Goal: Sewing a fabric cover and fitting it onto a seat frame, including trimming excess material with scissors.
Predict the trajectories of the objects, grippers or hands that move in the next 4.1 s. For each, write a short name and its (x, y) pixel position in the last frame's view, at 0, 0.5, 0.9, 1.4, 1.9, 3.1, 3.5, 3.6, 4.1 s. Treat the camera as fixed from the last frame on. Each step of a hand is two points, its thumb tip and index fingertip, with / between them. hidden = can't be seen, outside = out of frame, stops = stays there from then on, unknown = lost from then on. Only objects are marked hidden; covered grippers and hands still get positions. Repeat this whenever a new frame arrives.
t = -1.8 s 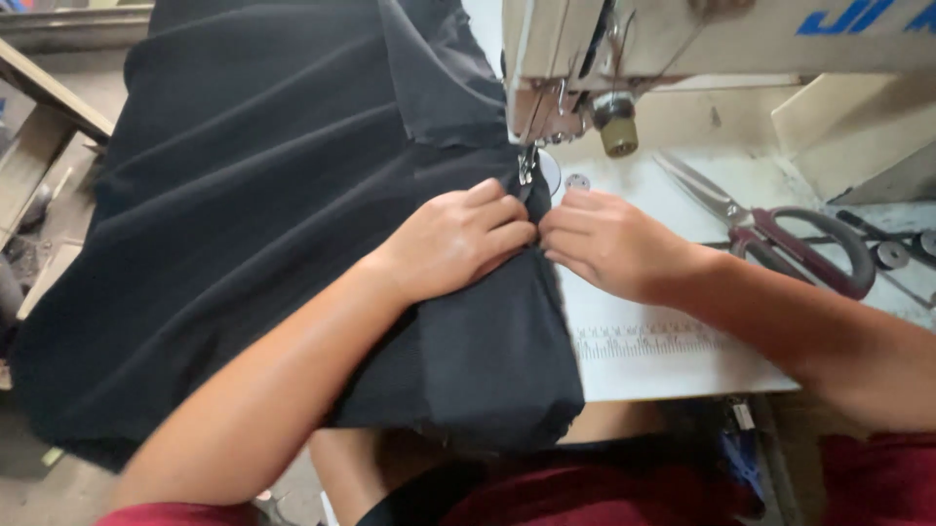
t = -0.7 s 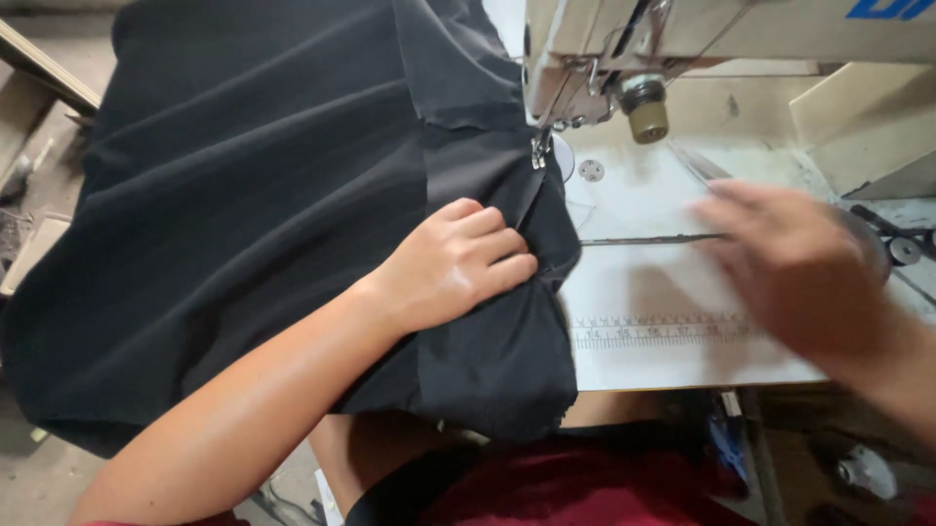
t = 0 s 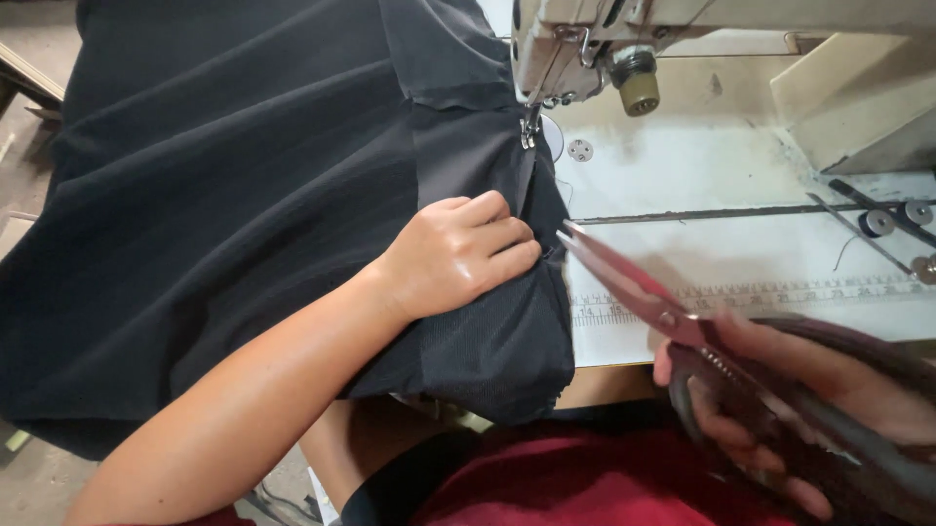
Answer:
black fabric seat cover: (292, 197) (285, 213) (289, 202) (297, 197) (301, 179) (286, 189) (276, 177) (277, 184) (227, 197)
maroon-handled scissors: (724, 365) (701, 383) (682, 329) (746, 211) stops
left hand: (528, 233)/(519, 251) (530, 241)/(505, 263) (535, 246)/(519, 261) (547, 250)/(540, 250) (438, 181)/(453, 176) (521, 214)/(515, 165) (493, 232)/(493, 169) (490, 239)/(490, 172) (440, 298)/(429, 250)
right hand: (711, 311)/(657, 389) (685, 320)/(634, 399) (658, 276)/(617, 337) (606, 256)/(591, 219) (592, 255)/(606, 261) unknown

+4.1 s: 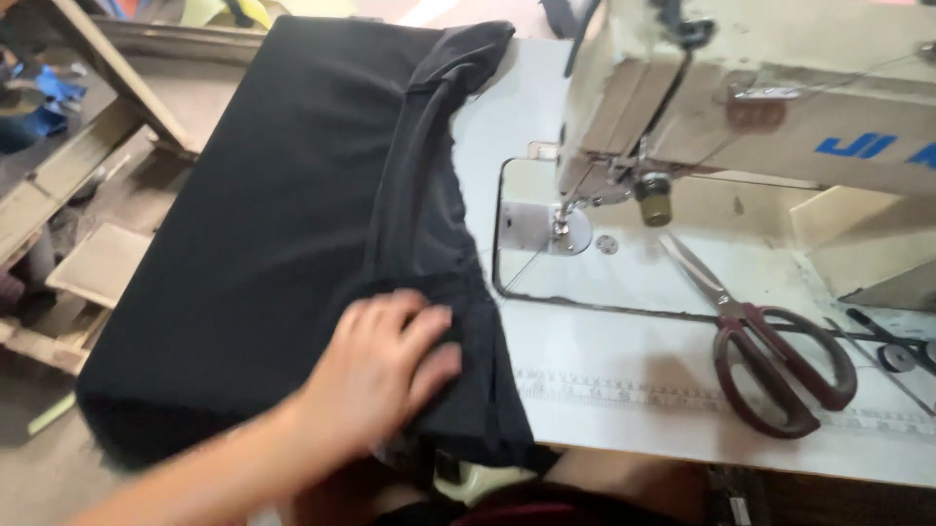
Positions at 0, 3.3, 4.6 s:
black fabric seat cover: (300, 241) (330, 414) outside
maroon-handled scissors: (749, 327) (674, 298) outside
left hand: (456, 357)/(454, 312) (230, 316)/(209, 309) unknown
right hand: (837, 340)/(852, 309) (661, 235)/(650, 227) outside

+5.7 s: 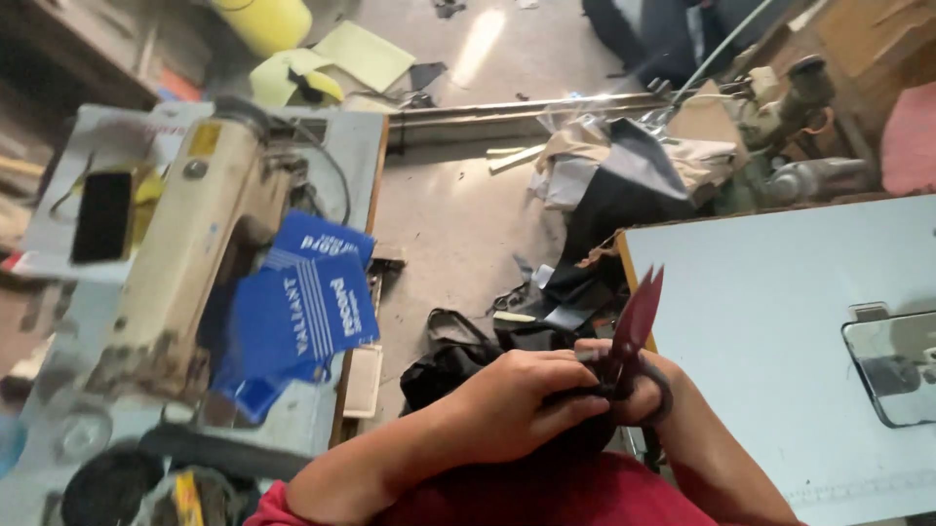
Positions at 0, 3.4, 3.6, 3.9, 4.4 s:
black fabric seat cover: (483, 373) outside outside outside outside
maroon-handled scissors: (626, 358) hidden hidden outside outside
left hand: (599, 408)/(596, 403) outside outside outside outside

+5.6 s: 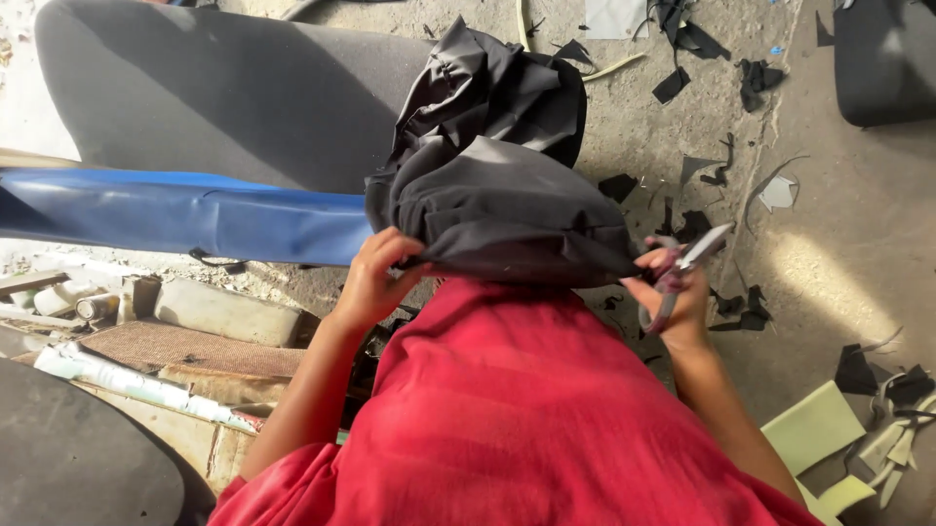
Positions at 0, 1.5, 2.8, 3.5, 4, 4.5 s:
black fabric seat cover: (497, 183) (496, 168) (523, 165) (484, 166) (505, 167) (475, 164)
maroon-handled scissors: (676, 273) (637, 214) (660, 271) (655, 279) (649, 283) (655, 290)
left hand: (419, 266)/(419, 243) (424, 255)/(414, 201) (381, 241)/(393, 232) (371, 239)/(367, 239) (395, 237)/(377, 237) (356, 220)/(353, 209)
right hand: (623, 277)/(651, 270) (589, 248)/(625, 209) (618, 255)/(639, 265) (617, 272)/(634, 271) (605, 282)/(627, 277) (645, 280)/(644, 277)

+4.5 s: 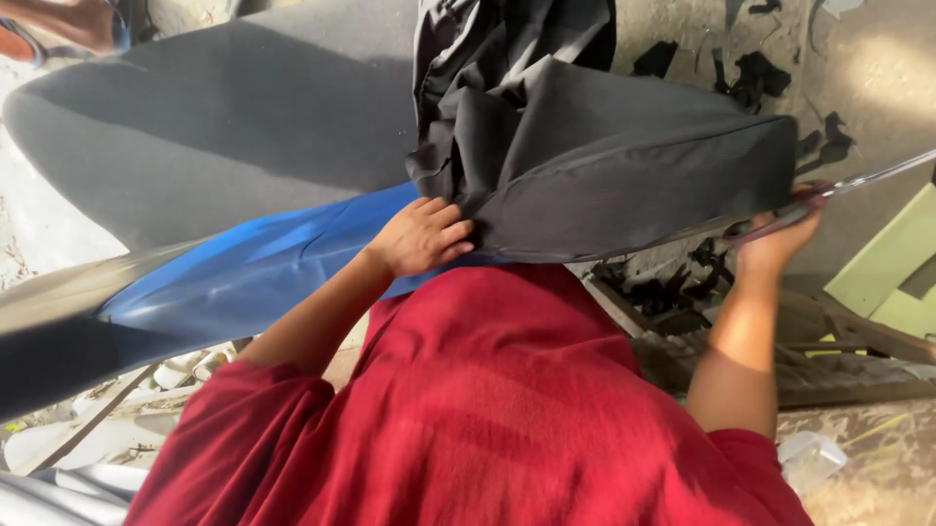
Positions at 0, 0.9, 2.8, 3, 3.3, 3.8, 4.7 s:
black fabric seat cover: (570, 131) (620, 142) (710, 169) (715, 163) (687, 149) (652, 139) (644, 127)
maroon-handled scissors: (812, 200) (819, 233) hidden hidden hidden hidden hidden
left hand: (475, 246)/(465, 234) (524, 253)/(542, 240) (631, 254)/(648, 223) (641, 254)/(656, 236) (655, 208)/(645, 216) (656, 217)/(648, 220) (648, 198)/(677, 163)
right hand: (794, 192)/(794, 190) (813, 209)/(779, 200) unknown

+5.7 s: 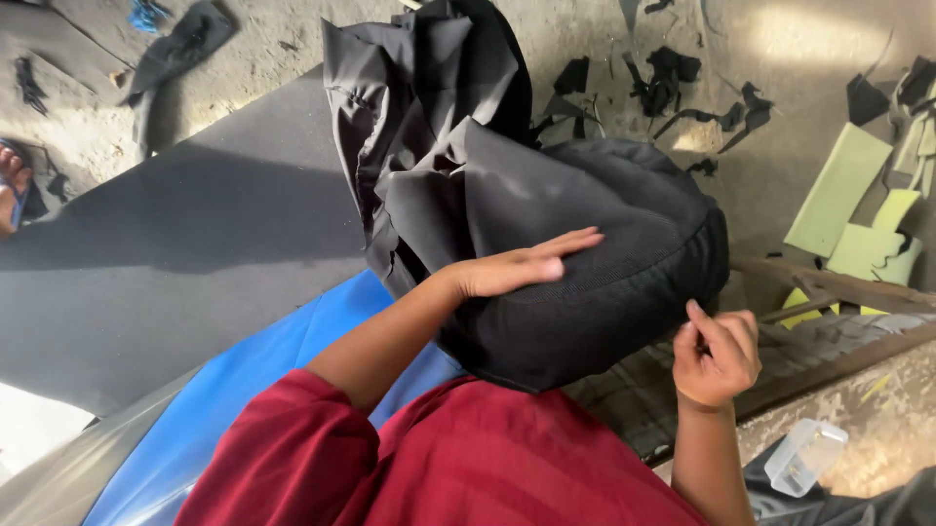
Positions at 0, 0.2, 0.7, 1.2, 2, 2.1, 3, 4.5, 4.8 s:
black fabric seat cover: (512, 219) (506, 216) (552, 229) (690, 249) (712, 253) (708, 248) (694, 249) (627, 243) (605, 236)
small gold tack: hidden hidden hidden (649, 363) (690, 347) (692, 340) (711, 327) (669, 327) (664, 317)
left hand: (566, 270)/(600, 239) (543, 255)/(567, 235) (675, 328)/(698, 318) (680, 361)/(703, 326) (673, 329)/(696, 320) (673, 327)/(696, 319) (678, 311)/(713, 292) (665, 333)/(693, 304) (658, 327)/(681, 310)
right hand: (697, 315)/(693, 297) (695, 314)/(693, 295) (697, 309)/(698, 299) (663, 362)/(661, 347) (699, 343)/(703, 325) (697, 334)/(698, 328) (720, 330)/(717, 317) (678, 332)/(672, 315) (673, 318)/(663, 306)

